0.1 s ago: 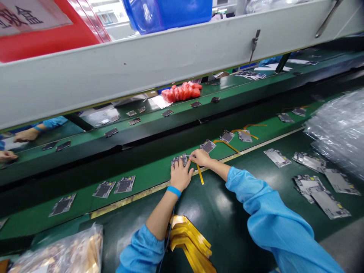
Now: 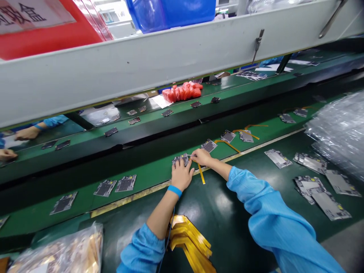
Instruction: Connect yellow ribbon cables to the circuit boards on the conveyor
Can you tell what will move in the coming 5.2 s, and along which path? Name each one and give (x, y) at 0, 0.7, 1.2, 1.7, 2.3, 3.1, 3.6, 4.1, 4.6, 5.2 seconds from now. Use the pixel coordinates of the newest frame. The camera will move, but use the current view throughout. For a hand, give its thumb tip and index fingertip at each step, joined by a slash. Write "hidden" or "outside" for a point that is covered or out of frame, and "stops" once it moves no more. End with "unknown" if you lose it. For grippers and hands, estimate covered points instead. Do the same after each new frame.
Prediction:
yellow ribbon cable: (201, 171) (205, 171) (207, 181) (166, 153) stops
gray circuit board: (181, 160) (181, 161) (180, 166) (164, 165) stops
yellow ribbon cable: hidden hidden hidden hidden hidden (189, 211) (178, 185) (177, 179) (181, 180) (185, 177)
gray circuit board: (126, 184) (126, 184) (126, 184) (126, 184) (126, 184) (143, 178) (147, 178) (151, 175) (153, 174) (154, 174)
left hand: (193, 169)/(191, 160) (199, 168)/(195, 159) (177, 175)/(177, 181) (175, 175)/(176, 183) (175, 175)/(176, 183) (157, 175)/(157, 175) (157, 179)/(159, 174) (162, 175)/(163, 171) (165, 176)/(167, 170) (179, 179)/(176, 166)
right hand: (191, 158)/(191, 158) (194, 156)/(195, 158) (196, 161)/(198, 161) (192, 165)/(194, 166) (176, 219)/(180, 215) (172, 206)/(176, 204) (170, 172)/(171, 172) (171, 167)/(171, 168) (174, 166)/(174, 167) (178, 164)/(179, 167)

